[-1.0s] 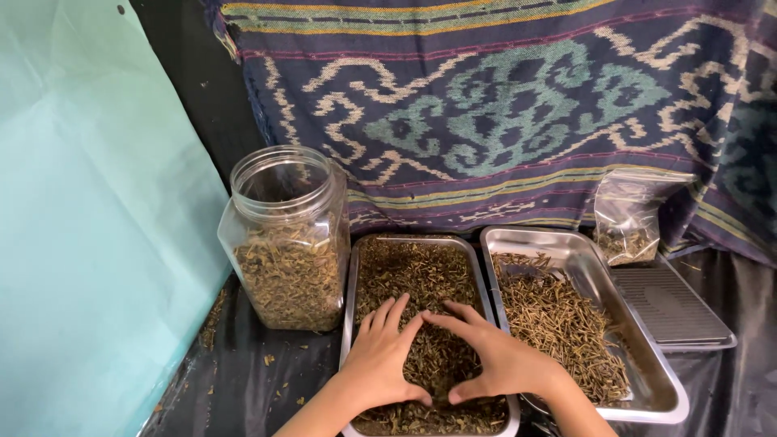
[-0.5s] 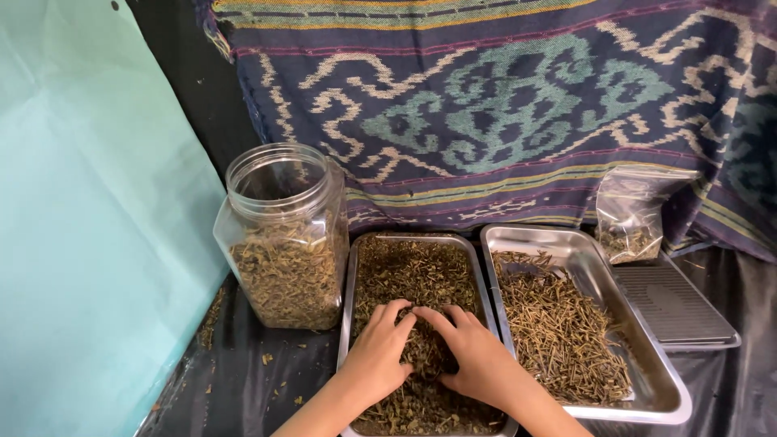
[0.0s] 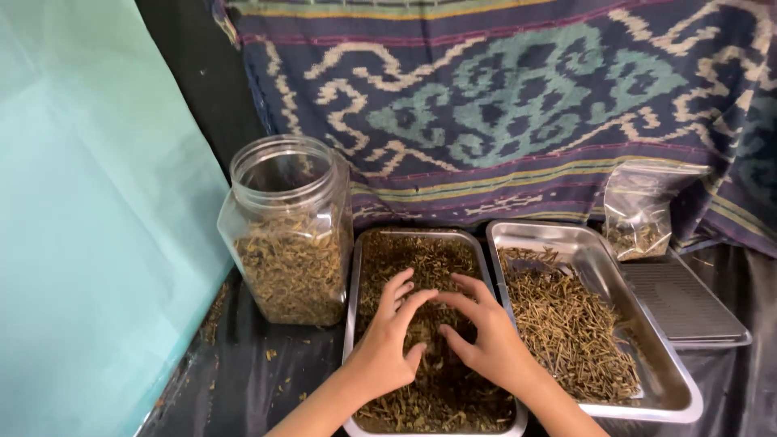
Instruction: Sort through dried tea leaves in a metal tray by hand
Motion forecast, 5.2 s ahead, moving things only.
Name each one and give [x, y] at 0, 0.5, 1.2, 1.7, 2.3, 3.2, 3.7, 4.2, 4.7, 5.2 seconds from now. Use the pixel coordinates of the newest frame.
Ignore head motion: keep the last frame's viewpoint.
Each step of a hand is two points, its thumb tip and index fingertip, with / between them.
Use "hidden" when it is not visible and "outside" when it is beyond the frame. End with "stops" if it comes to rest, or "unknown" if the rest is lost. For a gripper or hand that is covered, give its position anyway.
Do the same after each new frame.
pinch of dried tea leaves: hidden hidden hidden hidden [413, 308] [301, 169] hidden hidden hidden hidden
left hand: [427, 345]/[438, 295] [410, 323]/[424, 300] [398, 326]/[410, 329] [406, 345]/[403, 349] [415, 311]/[416, 315] [292, 167]/[300, 167] [286, 172]/[290, 165] [413, 344]/[399, 303] [396, 350]/[394, 344] [415, 316]/[415, 308]
right hand: [442, 327]/[433, 294] [428, 332]/[423, 306] [453, 310]/[447, 291] [443, 320]/[444, 302] [442, 321]/[444, 305] [440, 324]/[439, 313] [439, 324]/[439, 310] [429, 330]/[435, 288] [425, 340]/[435, 291] [429, 337]/[436, 292]

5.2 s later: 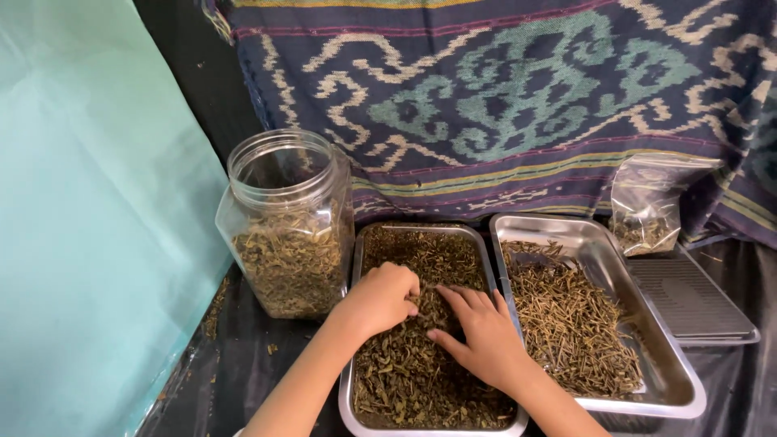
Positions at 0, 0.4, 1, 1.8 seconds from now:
left hand: [416, 312]/[416, 303] [417, 301]/[425, 300] [415, 310]/[412, 279] [431, 306]/[434, 293]
right hand: [430, 332]/[437, 287] [437, 316]/[440, 285] [437, 317]/[437, 285] [447, 308]/[437, 291]

